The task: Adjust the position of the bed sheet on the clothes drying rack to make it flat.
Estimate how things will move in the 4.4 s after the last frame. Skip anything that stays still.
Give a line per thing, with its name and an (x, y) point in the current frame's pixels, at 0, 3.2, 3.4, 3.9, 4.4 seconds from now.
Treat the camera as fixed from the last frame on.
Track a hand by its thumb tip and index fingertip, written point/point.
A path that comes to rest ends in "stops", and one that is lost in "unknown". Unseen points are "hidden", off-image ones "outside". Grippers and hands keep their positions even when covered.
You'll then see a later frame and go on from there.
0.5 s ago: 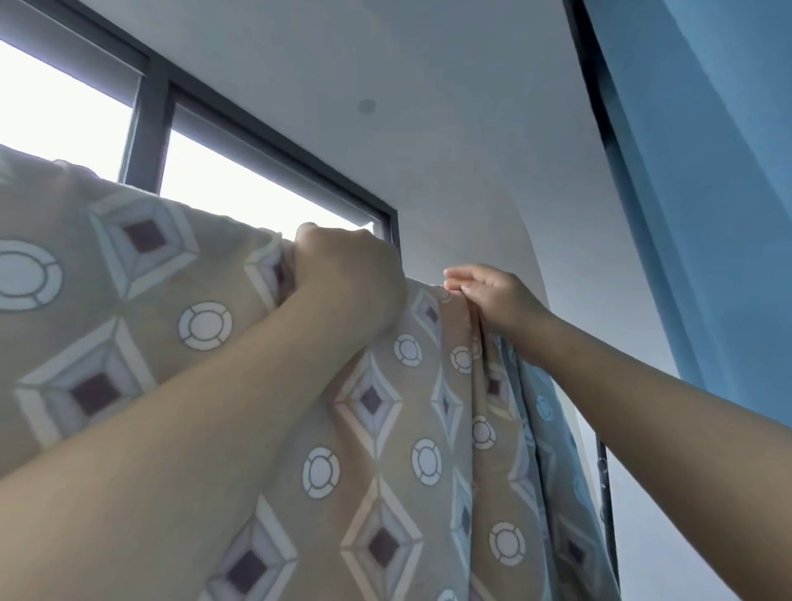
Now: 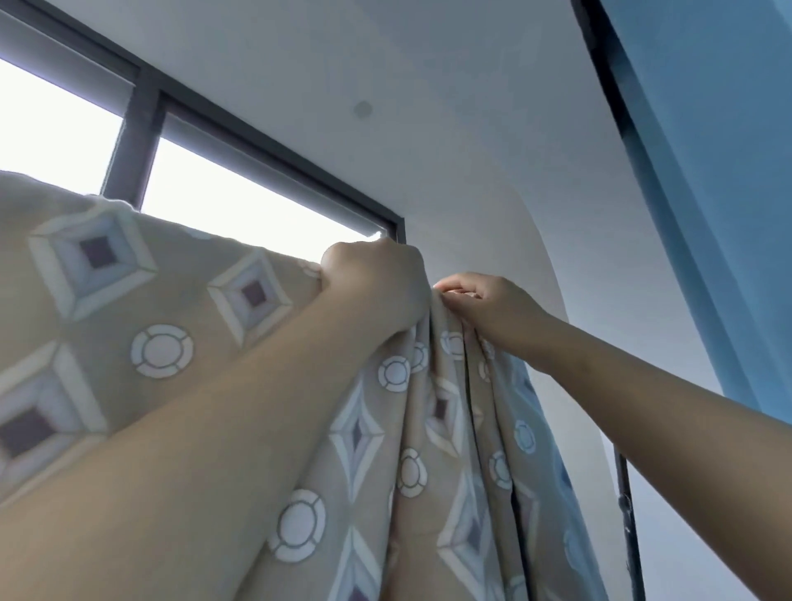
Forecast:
beige diamond-patterned bed sheet: (365, 427) (463, 416) (472, 413) (479, 413) (472, 424)
left hand: (393, 266)/(391, 282) (503, 312)/(485, 327) (516, 313)/(497, 324) (515, 299)/(497, 323) (492, 292)/(465, 312)
right hand: (431, 285)/(419, 294) (508, 322)/(519, 342) (516, 316)/(541, 332) (542, 309)/(536, 329) (530, 312)/(515, 333)

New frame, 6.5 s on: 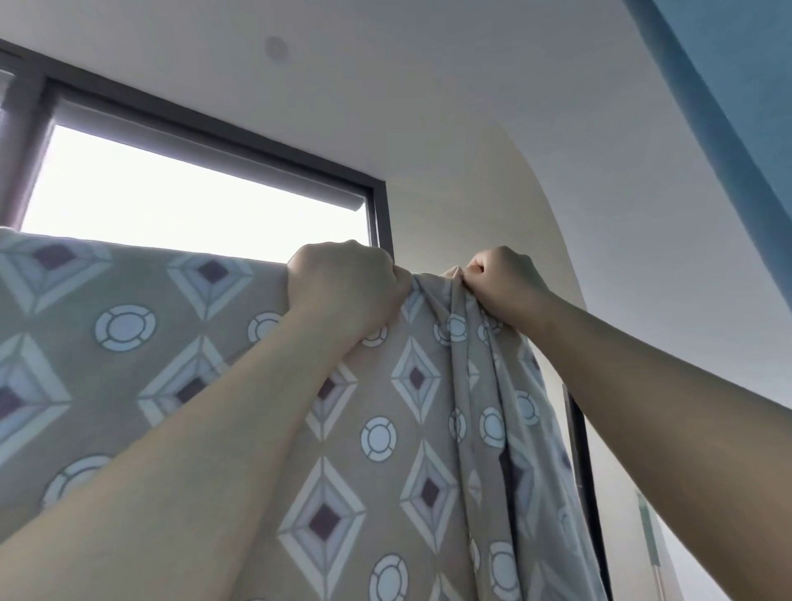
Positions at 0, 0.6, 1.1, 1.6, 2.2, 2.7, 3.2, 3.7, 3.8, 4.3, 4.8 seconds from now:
beige diamond-patterned bed sheet: (334, 427) (357, 430) (393, 430) (412, 411) (409, 417) (405, 418) (384, 423) (391, 423) (393, 419) (382, 422) (397, 425)
left hand: (393, 254)/(367, 294) (408, 255)/(388, 289) (431, 248)/(421, 289) (443, 238)/(433, 283) (443, 240)/(430, 288) (434, 248)/(419, 293) (434, 240)/(418, 287) (428, 246)/(409, 284) (433, 245)/(414, 283) (438, 239)/(420, 281) (438, 239)/(415, 282)
right hand: (465, 266)/(474, 295) (468, 265)/(473, 274) (471, 278)/(475, 270) (489, 256)/(492, 256) (488, 253)/(486, 256) (472, 279)/(486, 279) (479, 257)/(490, 264) (484, 270)/(506, 289) (490, 265)/(514, 280) (504, 254)/(496, 258) (522, 239)/(534, 246)

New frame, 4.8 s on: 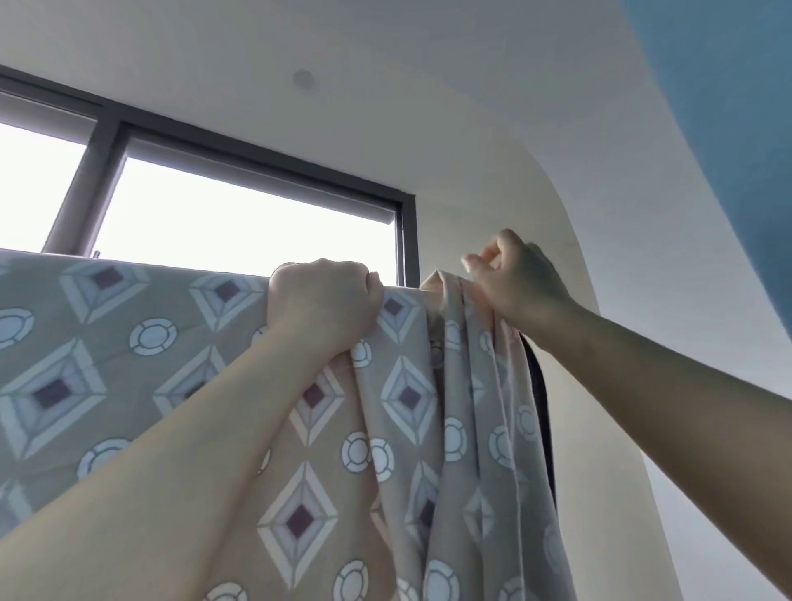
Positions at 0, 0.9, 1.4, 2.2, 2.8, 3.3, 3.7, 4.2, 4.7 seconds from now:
beige diamond-patterned bed sheet: (316, 434) (349, 438) (434, 433) (453, 442) (415, 404) (436, 413) (443, 417) (439, 427) (477, 416)
left hand: (366, 258)/(346, 299) (429, 285)/(431, 295) (491, 292)/(501, 306) (526, 311)/(515, 325) (606, 398)/(614, 403) (613, 435)/(622, 429) (608, 425)/(625, 425) (605, 435)/(612, 441) (656, 373)/(658, 371)
right hand: (461, 257)/(477, 265) (491, 294)/(492, 300) (634, 290)/(632, 295) (590, 318)/(606, 337) (658, 456)/(653, 468) (734, 402)/(725, 419) (710, 445)/(697, 445) (757, 464)/(745, 459) outside

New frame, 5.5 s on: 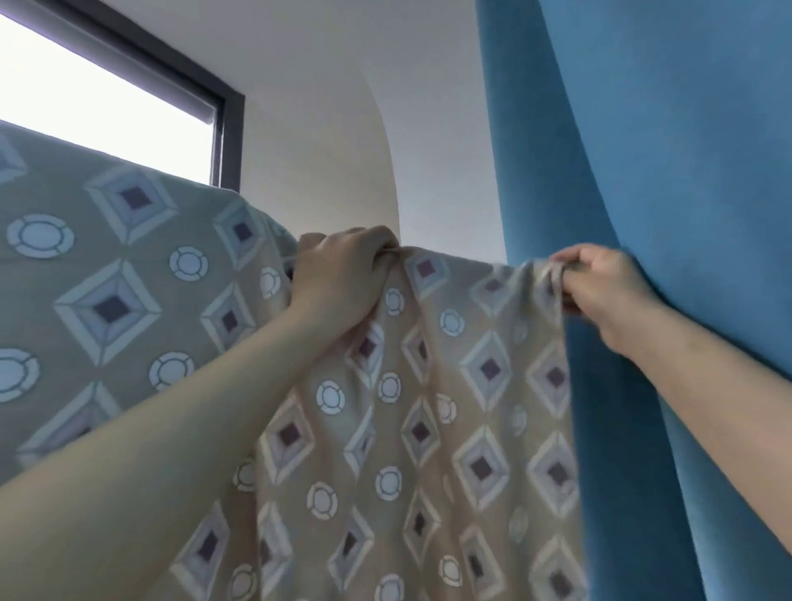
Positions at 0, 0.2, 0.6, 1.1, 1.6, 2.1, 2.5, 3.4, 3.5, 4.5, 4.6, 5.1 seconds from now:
beige diamond-patterned bed sheet: (309, 390) (308, 395) (307, 398) (315, 402) (218, 419) (197, 516) outside stops
left hand: (389, 239)/(394, 240) (391, 271)/(398, 270) (389, 262)/(393, 262) (386, 269)/(391, 267) (394, 409)/(416, 402) (423, 591)/outside outside outside outside outside outside outside
right hand: (550, 274)/(549, 261) (524, 274)/(534, 278) (536, 284)/(543, 246) (559, 324)/(556, 332) (506, 502)/(471, 470) (454, 599)/outside outside outside outside outside outside outside

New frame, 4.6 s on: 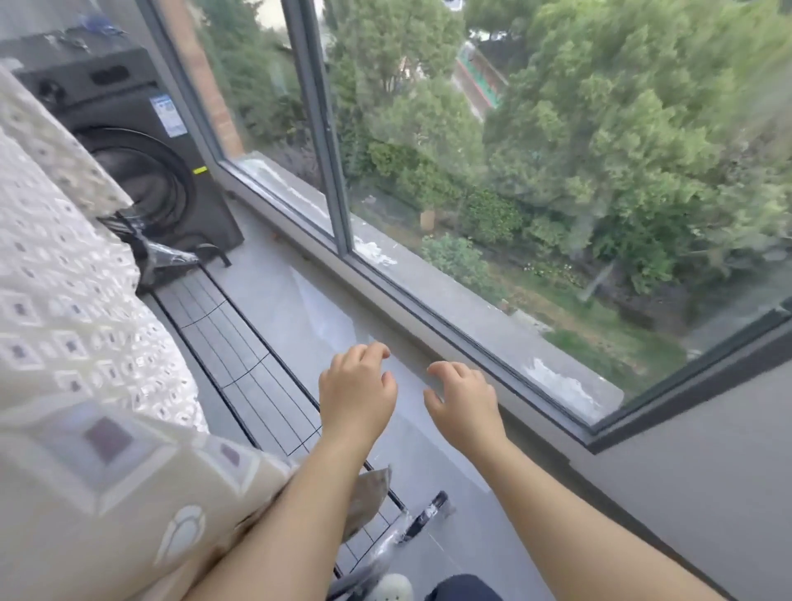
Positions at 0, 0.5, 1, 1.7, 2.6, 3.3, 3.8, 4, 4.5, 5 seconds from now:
beige diamond-patterned bed sheet: (93, 384) (93, 384) (93, 384) (93, 384) outside hidden hidden hidden hidden outside
left hand: (382, 365)/(385, 343) (328, 359)/(316, 344) (320, 483)/(289, 465) outside outside unknown
right hand: (429, 382)/(428, 362) (376, 342)/(360, 331) (346, 429)/(319, 430) (316, 528)/(285, 536) outside unknown

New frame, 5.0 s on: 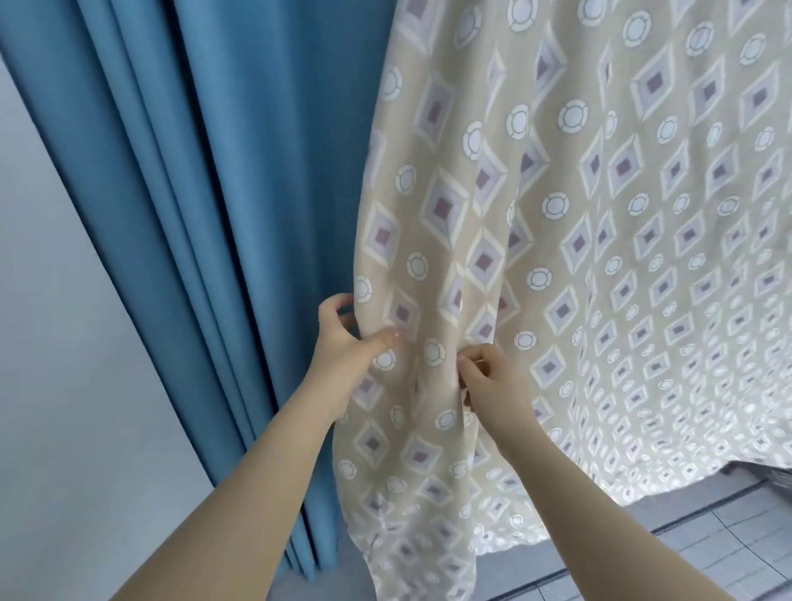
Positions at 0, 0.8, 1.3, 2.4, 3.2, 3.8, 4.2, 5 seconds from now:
beige diamond-patterned bed sheet: (569, 273) (514, 326) (521, 346) (475, 390) (475, 423) (467, 446) (479, 452) (598, 407)
left hand: (404, 322)/(368, 299) (392, 453)/(383, 441) (408, 507)/(390, 494) (496, 513)/(499, 510) (470, 491)/(472, 490) (472, 517)/(465, 520) (480, 517)/(480, 518) (648, 490)/(639, 486)
right hand: (462, 360)/(453, 369) (467, 439)/(501, 409) (516, 481)/(512, 463) (557, 481)/(556, 493) (563, 467)/(566, 465) (560, 495)/(562, 496) (572, 506)/(572, 503) (679, 488)/(680, 488)

